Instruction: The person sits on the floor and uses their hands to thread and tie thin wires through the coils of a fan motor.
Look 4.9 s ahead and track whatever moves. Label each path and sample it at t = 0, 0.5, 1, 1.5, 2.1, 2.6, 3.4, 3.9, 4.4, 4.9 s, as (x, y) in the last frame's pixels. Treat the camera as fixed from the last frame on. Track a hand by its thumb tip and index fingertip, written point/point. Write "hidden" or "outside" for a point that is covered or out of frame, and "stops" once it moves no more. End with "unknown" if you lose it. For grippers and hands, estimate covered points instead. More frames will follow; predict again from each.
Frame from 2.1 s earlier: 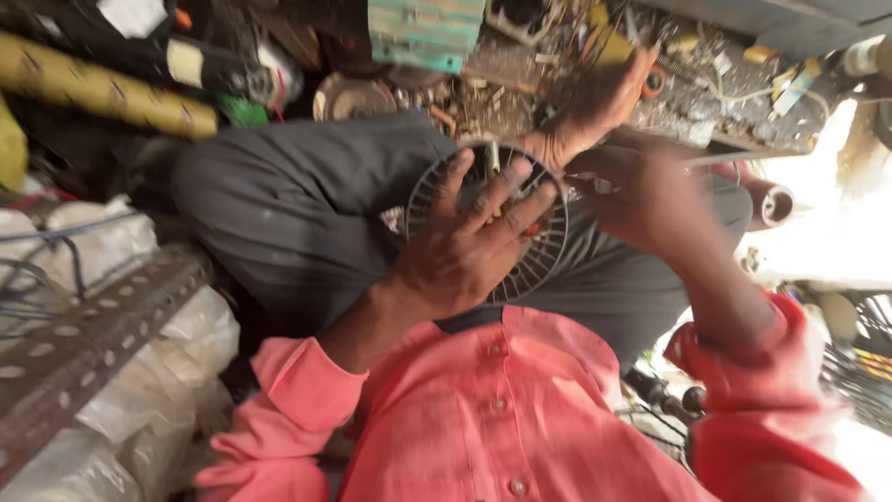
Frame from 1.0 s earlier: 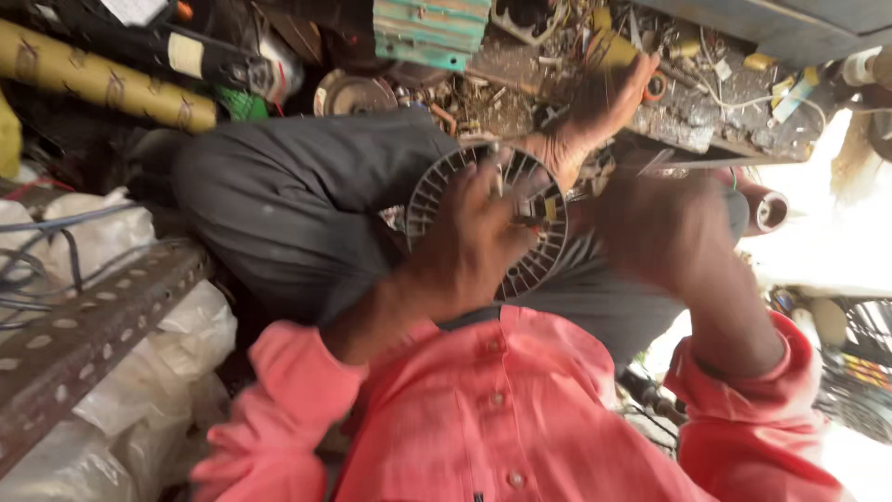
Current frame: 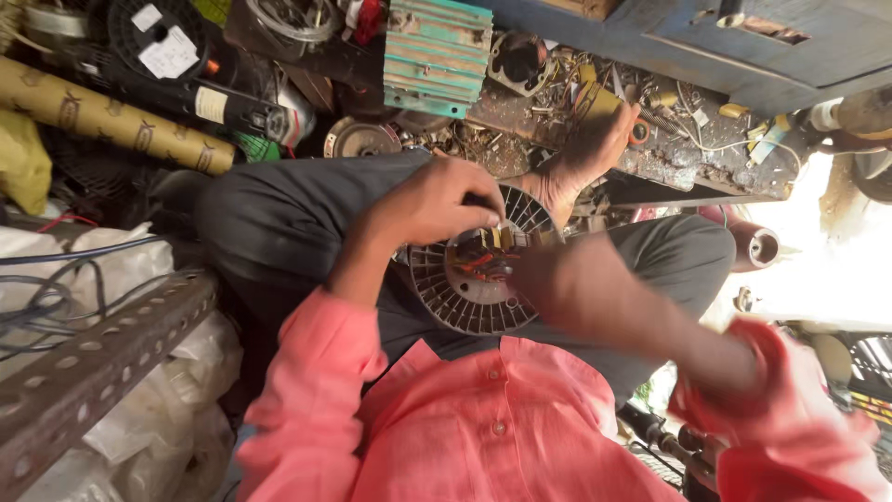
fan motor stator with copper coils: (488, 255) (489, 262) (505, 254) (506, 248) (501, 260) (490, 254) (505, 247) (496, 266) (513, 250) (504, 261)
thin copper wire: hidden hidden (550, 181) hidden hidden hidden hidden (519, 178) hidden hidden
left hand: (509, 207)/(502, 200) (538, 204)/(515, 192) (518, 272)/(505, 271) (512, 228)/(510, 203) (507, 248)/(512, 234) (505, 215)/(499, 205) (517, 257)/(522, 246) (522, 204)/(503, 194) (524, 254)/(516, 243) (490, 248)/(506, 243)
right hand: (530, 282)/(540, 273) (535, 171)/(539, 163) (557, 203)/(562, 192) (547, 298)/(541, 292) (551, 301)/(539, 292) (530, 264)/(530, 249) (561, 292)/(557, 284) (518, 185)/(517, 177) (542, 203)/(542, 189) (546, 312)/(542, 308)

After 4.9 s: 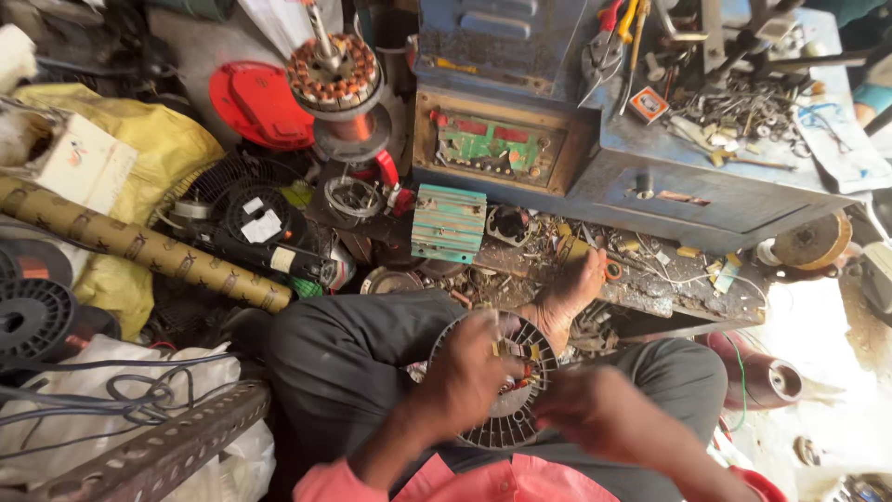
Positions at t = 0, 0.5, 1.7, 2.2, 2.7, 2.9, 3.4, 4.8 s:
fan motor stator with copper coils: (507, 376) (502, 375) (511, 374) (510, 373) (506, 360) (506, 364) (493, 355) (504, 369)
thin copper wire: hidden hidden hidden (521, 338) hidden hidden hidden (530, 316)
left hand: (495, 365)/(508, 361) (501, 414)/(503, 380) (506, 361)/(505, 352) (505, 353)/(504, 343) (512, 370)/(513, 363) (511, 360)/(509, 354) (509, 365)/(504, 352) (514, 344)/(513, 333)
right hand: (549, 424)/(545, 420) (519, 337)/(516, 330) (530, 367)/(532, 352) (531, 361)/(518, 358) (565, 395)/(557, 388) (527, 331)/(525, 322) (544, 366)/(537, 354) (525, 325)/(524, 316)

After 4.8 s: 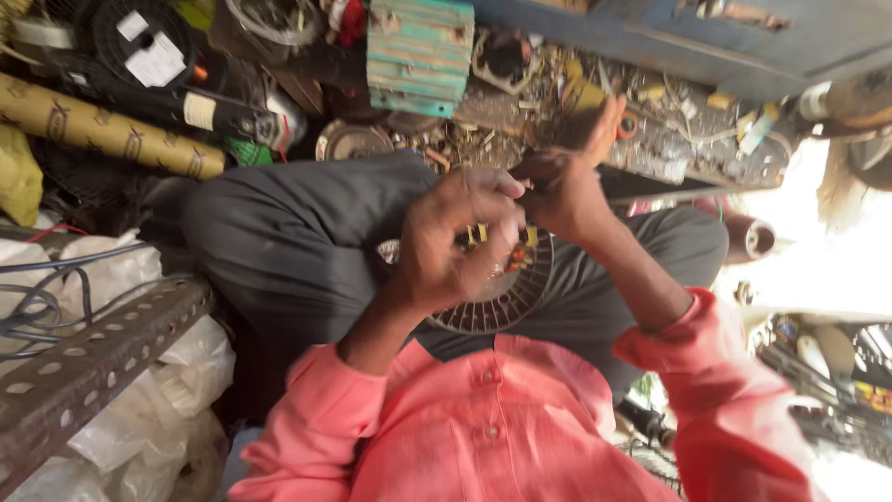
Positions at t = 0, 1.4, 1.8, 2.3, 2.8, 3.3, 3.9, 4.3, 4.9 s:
thin copper wire: (525, 179) hidden hidden hidden hidden hidden (529, 216) (505, 149) (525, 161)
left hand: (510, 220)/(509, 205) (509, 247)/(500, 238) (495, 235)/(488, 230) (490, 200)/(490, 187) (504, 204)/(494, 194) (513, 202)/(502, 192) (500, 273)/(498, 260) (507, 199)/(489, 187) (519, 201)/(502, 184)
right hand: (518, 190)/(518, 177) (528, 186)/(529, 172) (546, 268)/(557, 252) (515, 283)/(514, 274) (526, 216)/(523, 195) (508, 177)/(510, 168) (538, 229)/(537, 214) (525, 161)/(521, 152) (529, 173)/(544, 163)

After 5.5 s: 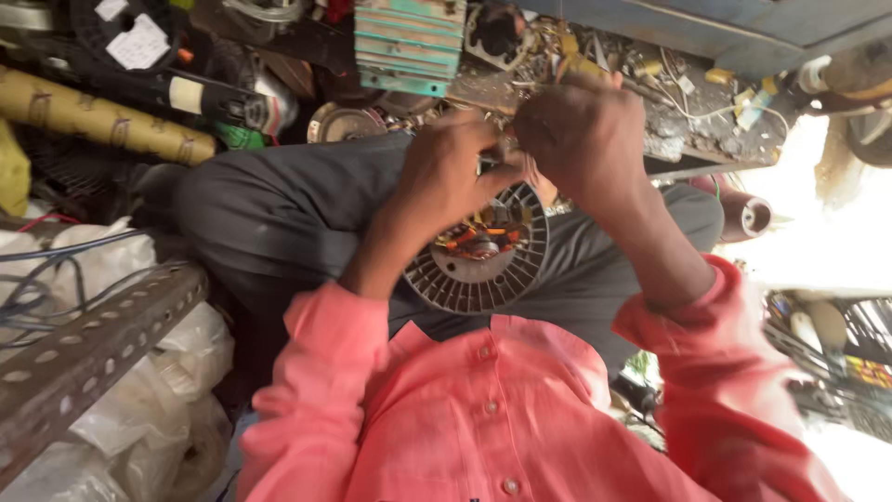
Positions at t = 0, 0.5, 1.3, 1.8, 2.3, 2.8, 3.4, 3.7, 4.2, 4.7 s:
fan motor stator with copper coils: (482, 238) (494, 226) (497, 223) (506, 220) (513, 209) (494, 221) (483, 231) (492, 215) (488, 236) (488, 227)
thin copper wire: (513, 137) (536, 131) (572, 123) hidden hidden hidden (557, 136) hidden hidden hidden
left hand: (507, 178)/(491, 166) (502, 175)/(503, 165) (514, 183)/(515, 162) (540, 256)/(542, 228) (514, 202)/(505, 185) (517, 236)/(513, 202) (521, 167)/(511, 154) (520, 247)/(518, 236) (504, 188)/(489, 179) (504, 180)/(502, 174)
right hand: (522, 150)/(532, 144) (528, 143)/(534, 131) (590, 119)/(601, 108) (642, 161)/(654, 146) (534, 101)/(543, 97) (559, 206)/(564, 200) (581, 138)/(590, 133) (603, 180)/(615, 164) (528, 198)/(532, 178) (513, 159)/(517, 153)

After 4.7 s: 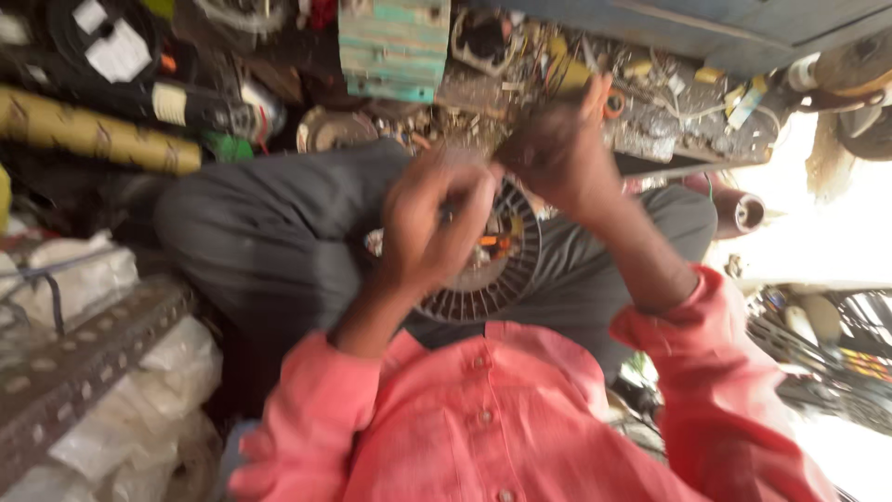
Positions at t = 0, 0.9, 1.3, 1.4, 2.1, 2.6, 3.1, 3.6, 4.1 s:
fan motor stator with copper coils: (477, 244) (496, 225) (501, 218) (510, 220) (512, 209) (499, 235) (489, 236) (496, 244) (494, 242)
thin copper wire: hidden (500, 153) (524, 203) (531, 217) (485, 135) (508, 160) (555, 219) (533, 220) (511, 221)
left hand: (491, 196)/(489, 189) (499, 250)/(496, 236) (526, 243)/(535, 212) (524, 241)/(529, 218) (507, 234)/(507, 212) (505, 195)/(488, 187) (512, 261)/(514, 244) (492, 251)/(487, 222) (492, 243)/(491, 230)
right hand: (502, 170)/(506, 164) (504, 153)/(514, 145) (543, 218)/(554, 193) (534, 241)/(542, 222) (543, 207)/(540, 186) (509, 175)/(508, 165) (564, 231)/(568, 223) (538, 228)/(546, 206) (527, 229)/(533, 214)

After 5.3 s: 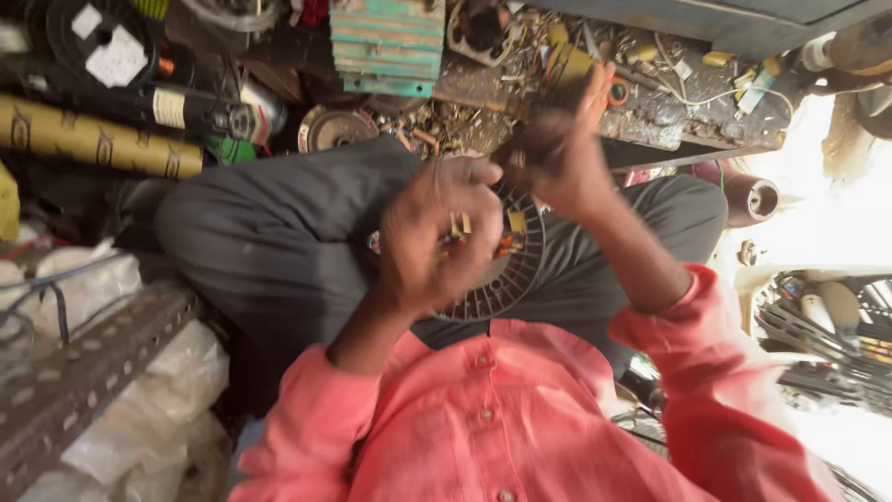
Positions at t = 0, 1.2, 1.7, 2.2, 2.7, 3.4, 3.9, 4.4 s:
fan motor stator with copper coils: (477, 236) (471, 233) (477, 227) (487, 231) (477, 225) (484, 210) (480, 221) (472, 230)
thin copper wire: hidden hidden (532, 211) (505, 157) (489, 160) (553, 206) (365, 221) hidden
left hand: (491, 213)/(485, 199) (483, 225)/(472, 217) (494, 248)/(492, 228) (459, 253)/(452, 239) (464, 233)/(453, 237) (502, 237)/(502, 215) (354, 211)/(351, 199) (410, 236)/(411, 228)
right hand: (514, 170)/(520, 157) (500, 182)/(507, 170) (542, 221)/(543, 209) (505, 167)/(512, 161) (496, 164)/(505, 152) (561, 211)/(563, 204) (552, 195)/(568, 181) (508, 235)/(522, 230)

